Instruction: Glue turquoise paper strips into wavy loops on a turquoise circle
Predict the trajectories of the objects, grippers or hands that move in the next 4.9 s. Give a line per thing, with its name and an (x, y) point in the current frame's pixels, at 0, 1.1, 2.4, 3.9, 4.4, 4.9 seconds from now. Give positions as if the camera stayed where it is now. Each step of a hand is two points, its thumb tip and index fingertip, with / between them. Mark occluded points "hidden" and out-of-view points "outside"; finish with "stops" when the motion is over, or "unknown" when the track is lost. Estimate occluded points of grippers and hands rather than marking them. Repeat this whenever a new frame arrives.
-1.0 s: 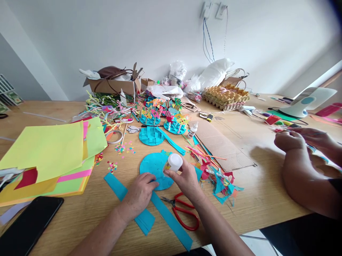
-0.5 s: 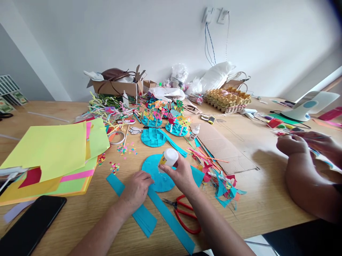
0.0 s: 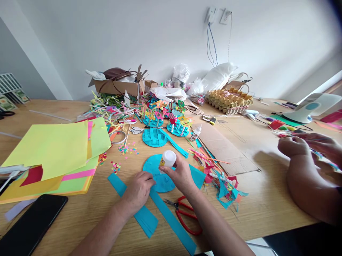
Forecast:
white glue bottle with yellow label: (167, 161) (166, 163) (166, 163) (166, 153) (160, 154) (161, 154)
right hand: (159, 166)/(166, 162) (159, 167)/(164, 164) (159, 168)/(163, 163) (157, 158)/(163, 152) (153, 160)/(158, 156) (153, 159)/(158, 156)

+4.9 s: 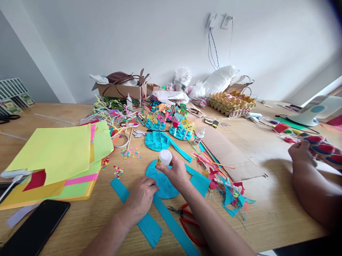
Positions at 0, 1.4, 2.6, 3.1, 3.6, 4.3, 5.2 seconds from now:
white glue bottle with yellow label: (164, 159) (163, 161) (165, 161) (164, 162) (177, 154) (160, 150) (158, 150)
right hand: (156, 164)/(162, 161) (155, 167)/(161, 162) (156, 167)/(162, 161) (156, 167)/(162, 162) (169, 156)/(172, 153) (152, 154)/(158, 150) (149, 156)/(155, 152)

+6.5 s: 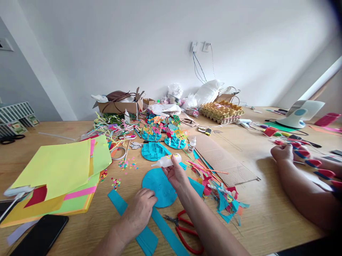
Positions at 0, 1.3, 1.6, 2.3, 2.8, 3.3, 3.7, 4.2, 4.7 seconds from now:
white glue bottle with yellow label: (168, 161) (174, 160) (175, 165) (181, 160) (182, 154) stops
red-handled scissors: (184, 228) (184, 228) (184, 228) (184, 228) (184, 228) (184, 228) (184, 226) (206, 221) (214, 211)
long turquoise paper strip: (168, 232) (168, 232) (168, 232) (168, 232) (168, 232) (168, 232) (168, 232) (168, 232) (163, 226)
stack of turquoise paper strips: (134, 223) (134, 223) (134, 223) (134, 223) (134, 223) (134, 223) (136, 223) (131, 225) (128, 229)
left hand: (151, 201)/(159, 207) (149, 209)/(161, 204) (172, 180)/(169, 169) (185, 168)/(183, 164) (139, 191)/(145, 182) (135, 198)/(143, 189) (138, 210)/(150, 203) (130, 214)/(137, 210) (132, 224)/(132, 228)
right hand: (170, 154)/(170, 157) (173, 155)/(174, 156) (177, 161)/(177, 161) (183, 168)/(182, 158) (185, 159)/(185, 155) (185, 165)/(186, 165) (188, 230)/(183, 226) (213, 223)/(205, 224) (171, 241)/(168, 231)

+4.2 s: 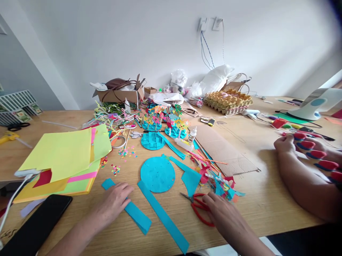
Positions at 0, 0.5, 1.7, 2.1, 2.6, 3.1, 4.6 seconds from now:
long turquoise paper strip: (164, 216) (156, 208) (163, 206) stops
stack of turquoise paper strips: (128, 206) (125, 209) (124, 216) stops
turquoise paper circle: (158, 174) (158, 174) (158, 174) (156, 174) (150, 174) stops
left hand: (128, 197)/(135, 194) (130, 205)/(129, 209) (136, 169)/(137, 159) (139, 166)/(143, 157) (127, 177)/(130, 169) (136, 194)/(142, 194) unknown
right hand: (207, 208)/(200, 208) (165, 221)/(163, 213) (178, 190)/(175, 179) (177, 183)/(176, 172) (191, 158)/(188, 158) (202, 152)/(204, 152) (191, 158)/(191, 161)

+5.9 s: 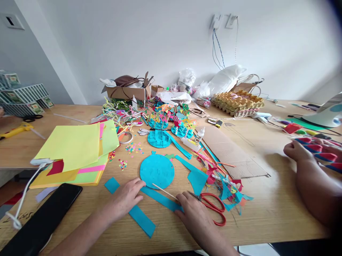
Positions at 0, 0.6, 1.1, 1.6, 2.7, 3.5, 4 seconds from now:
long turquoise paper strip: (164, 201) (165, 203) (167, 199) (165, 188) (170, 163) (164, 161) (164, 161)
thin wooden stick: (167, 193) (164, 199) (179, 190) (185, 172) (202, 152) (184, 144) (186, 145)
left hand: (138, 195)/(146, 191) (140, 199)/(149, 190) (149, 200)/(155, 192) (140, 177)/(139, 173) (136, 161)/(139, 162) (139, 168)/(140, 171) (141, 168)/(141, 172)
right hand: (180, 210)/(177, 206) (181, 213)/(177, 214) (189, 212)/(187, 210) (187, 193)/(187, 191) (188, 169)/(189, 166) (178, 159)/(177, 157) (180, 160)/(178, 158)

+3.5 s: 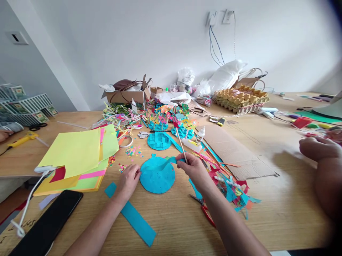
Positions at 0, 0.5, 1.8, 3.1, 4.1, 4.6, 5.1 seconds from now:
long turquoise paper strip: (163, 164) (163, 164) (160, 164) (158, 158) (160, 161) (160, 163) (163, 170)
thin wooden stick: (182, 146) (184, 147) (180, 147) (156, 141) (167, 144) (170, 150) (171, 157)
right hand: (177, 161)/(176, 160) (178, 162)/(177, 161) (174, 164)/(174, 162) (157, 161)/(154, 159) (165, 163)/(165, 161) (170, 168)/(167, 166) (177, 173)/(175, 172)

